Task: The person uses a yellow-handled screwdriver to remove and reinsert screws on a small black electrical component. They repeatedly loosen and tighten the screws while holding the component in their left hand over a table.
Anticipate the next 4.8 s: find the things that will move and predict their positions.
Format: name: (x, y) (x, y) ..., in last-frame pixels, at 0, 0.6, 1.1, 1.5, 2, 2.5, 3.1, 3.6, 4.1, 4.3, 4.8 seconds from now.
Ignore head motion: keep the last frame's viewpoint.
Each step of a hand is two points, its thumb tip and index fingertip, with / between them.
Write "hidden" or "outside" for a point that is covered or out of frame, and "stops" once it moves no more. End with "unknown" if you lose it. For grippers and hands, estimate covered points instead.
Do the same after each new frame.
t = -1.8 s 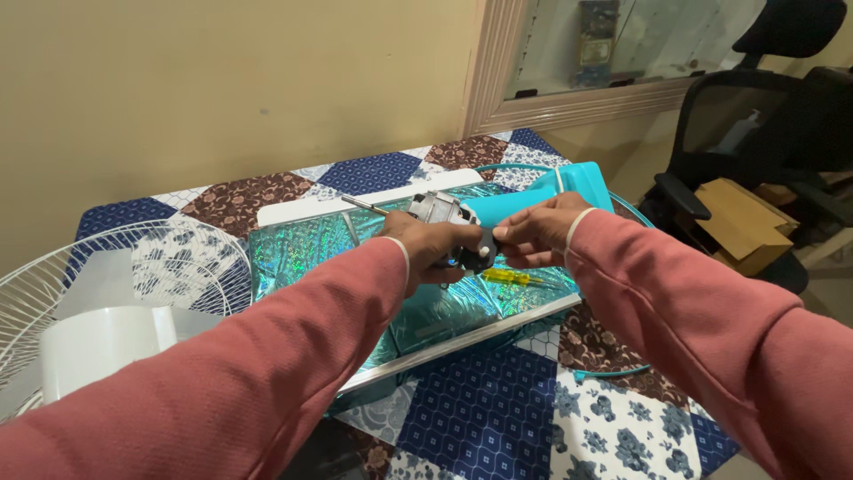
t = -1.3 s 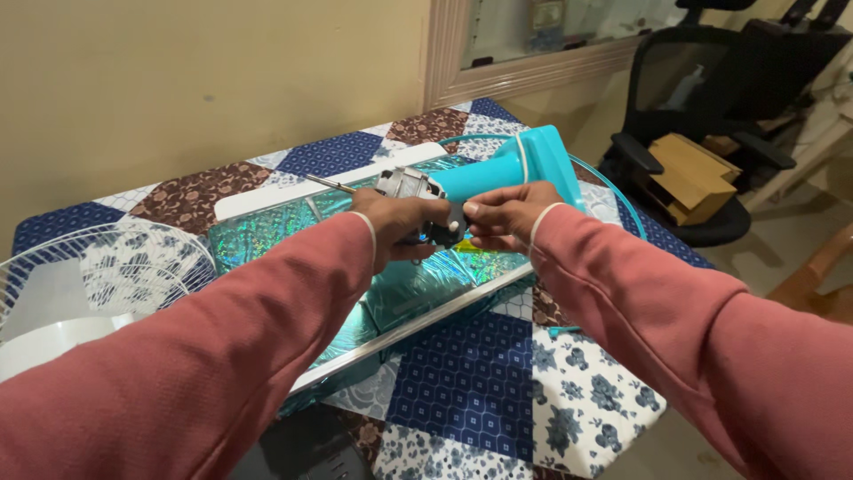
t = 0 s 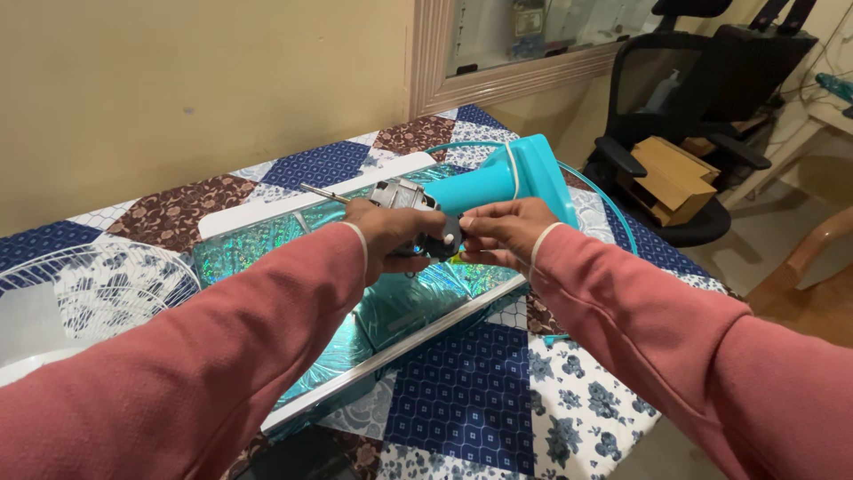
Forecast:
yellow-handled screwdriver: (456, 259) (456, 259) (456, 259) (456, 259) (475, 244) (549, 109) (522, 94) (516, 99) stops
fan motor with black gearbox on teal stand: (420, 220) (421, 219) (418, 213) (418, 213) (411, 213) (416, 202) (414, 200) stops
small metal screw: hidden (462, 219) (457, 209) (455, 204) (448, 202) (452, 194) (450, 188) stops
left hand: (447, 228)/(426, 226) (449, 224)/(426, 227) (446, 218)/(430, 219) (443, 213)/(426, 213) (438, 207)/(425, 215) (432, 179)/(415, 205) stops
right hand: (465, 222)/(464, 224) (466, 216)/(464, 220) (498, 220)/(492, 213) (525, 253)/(519, 241) (491, 261)/(475, 249) (503, 146)/(504, 122) (475, 133)/(483, 94) (471, 136)/(478, 101) (465, 140)/(478, 107) stops

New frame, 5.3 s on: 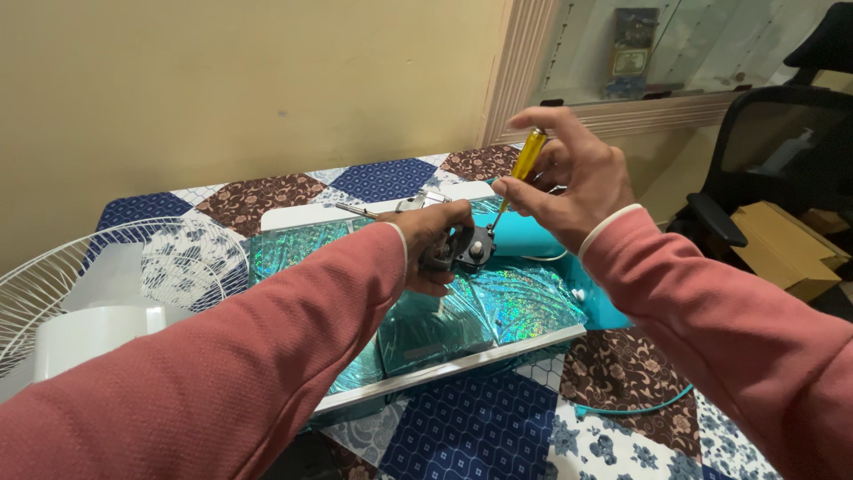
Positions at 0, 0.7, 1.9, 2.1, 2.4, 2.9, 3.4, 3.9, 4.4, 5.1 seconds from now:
yellow-handled screwdriver: (518, 172) (511, 173) (514, 168) (511, 165) (500, 163) (495, 175) (497, 167) stops
small metal screw: (490, 231) (495, 232) (482, 221) (483, 220) (482, 222) (494, 231) (484, 220) stops
left hand: (472, 222)/(457, 237) (472, 219)/(452, 239) (464, 208)/(457, 230) (464, 210)/(455, 231) (466, 213)/(456, 232) (473, 216)/(453, 238) (464, 205)/(459, 231) stops
right hand: (499, 185)/(519, 138) (492, 193)/(500, 138) (492, 175)/(503, 117) (485, 177)/(484, 122) (486, 174)/(474, 118) (475, 168)/(476, 136) (495, 158)/(471, 119) (488, 153)/(475, 114) (489, 141)/(492, 124) (498, 134)/(488, 116)

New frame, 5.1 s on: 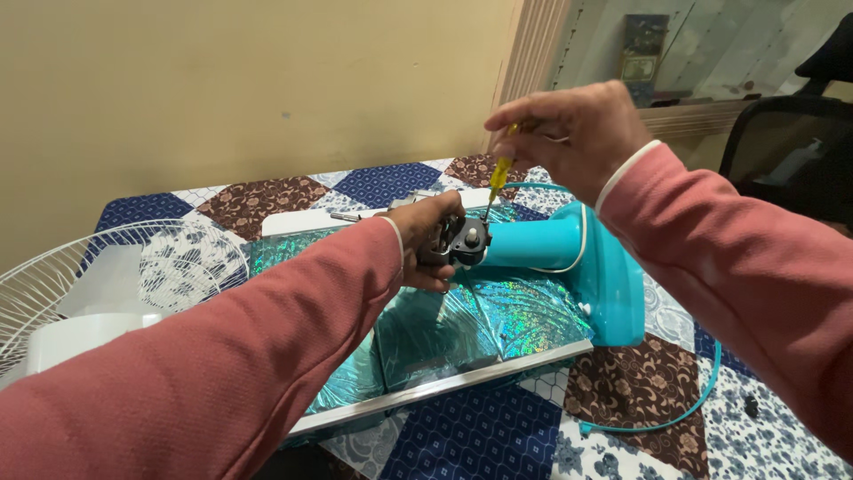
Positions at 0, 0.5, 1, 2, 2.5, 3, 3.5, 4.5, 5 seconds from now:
yellow-handled screwdriver: (503, 168) (558, 186) (530, 301) (509, 306) stops
fan motor with black gearbox on teal stand: (449, 232) (446, 233) (450, 238) (452, 241) (466, 238) (458, 242) stops
left hand: (465, 210)/(458, 235) (462, 212)/(453, 237) (468, 216)/(458, 238) (470, 216)/(459, 240) (482, 210)/(471, 245) stops
right hand: (502, 141)/(492, 123) (569, 155)/(571, 156) (553, 293)/(553, 291) (514, 328)/(506, 314) (528, 278)/(525, 269) (485, 261)/(485, 245) (473, 265)/(478, 249) (470, 264)/(464, 254) (468, 265)/(466, 259)

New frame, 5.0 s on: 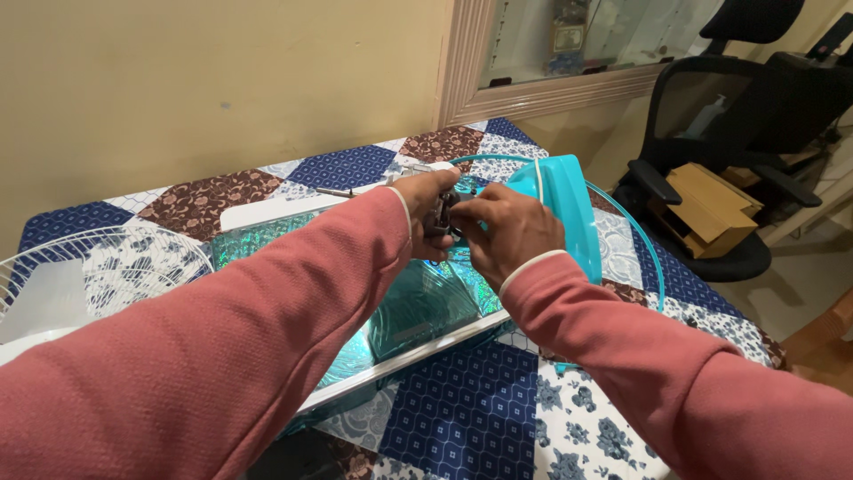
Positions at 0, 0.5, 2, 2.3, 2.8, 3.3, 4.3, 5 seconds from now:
yellow-handled screwdriver: (496, 258) (496, 258) (496, 258) (496, 258) (496, 258) (497, 262) (500, 267) (522, 175)
right hand: (460, 221)/(458, 216) (464, 222)/(463, 214) (470, 230)/(461, 211) (467, 230)/(461, 221) (467, 228)/(463, 212) (468, 230)/(454, 217) (524, 278)/(505, 260) (523, 178)/(520, 170)

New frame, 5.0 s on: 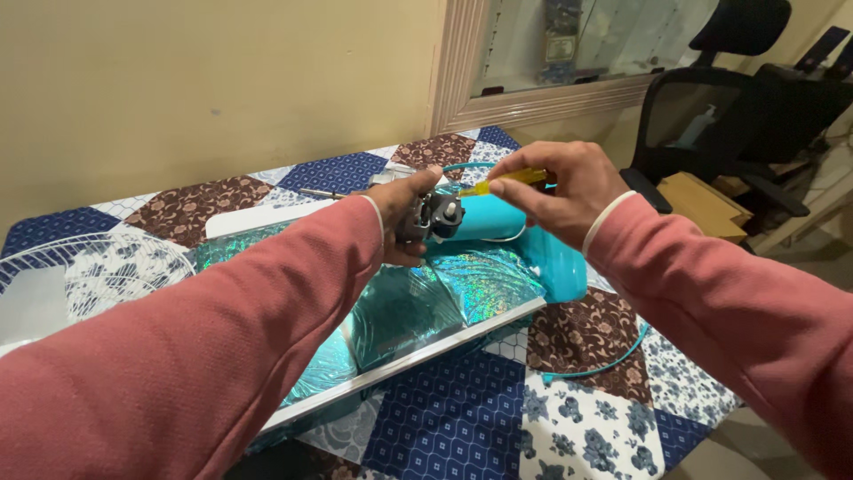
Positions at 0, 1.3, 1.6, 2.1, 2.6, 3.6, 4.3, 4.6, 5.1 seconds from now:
yellow-handled screwdriver: (493, 185) (488, 183) (470, 166) (458, 157) (455, 155) (449, 165) (460, 155) (448, 167) (453, 180)
left hand: (437, 168)/(438, 211) (438, 168)/(436, 208) (436, 166)/(436, 211) (437, 167)/(434, 207) (436, 167)/(434, 207) (436, 168)/(431, 210) (433, 171)/(424, 207) (430, 166)/(428, 208) (438, 167)/(411, 206)
right hand: (496, 187)/(494, 179) (481, 181)/(486, 177) (463, 180)/(462, 160) (445, 177)/(456, 163) (449, 171)/(451, 157) (448, 174)/(445, 164) (448, 189)/(471, 166) (449, 176)/(450, 164) (441, 170)/(482, 157)

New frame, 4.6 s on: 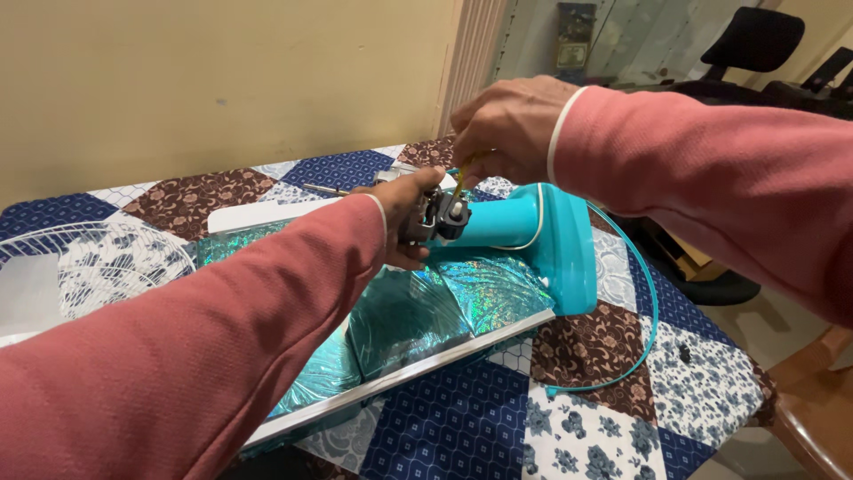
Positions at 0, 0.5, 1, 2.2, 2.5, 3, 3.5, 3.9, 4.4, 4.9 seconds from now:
yellow-handled screwdriver: (465, 173) (469, 186) (468, 163) (458, 172) (473, 195) (497, 230) (520, 186) (528, 190) (526, 197) (531, 203)
fan motor with black gearbox on teal stand: (428, 209) (433, 212) (424, 205) (424, 211) (433, 217) (408, 214) (417, 226) (417, 226) (418, 229) (424, 232)
left hand: (445, 170)/(440, 212) (453, 172)/(422, 209) (437, 167)/(428, 207) (437, 168)/(409, 209) (444, 182)/(423, 211) (409, 178)/(418, 217) (426, 189)/(426, 222) (432, 195)/(425, 229) (437, 198)/(426, 229) (443, 199)/(427, 230)
right hand: (467, 183)/(468, 170) (458, 176)/(500, 165) (468, 193)/(472, 169) (464, 188)/(469, 173) (448, 189)/(488, 174) (482, 217)/(524, 234) (520, 187)/(519, 184) (525, 191)/(526, 190) (526, 196)/(528, 197) (530, 203)/(530, 203)

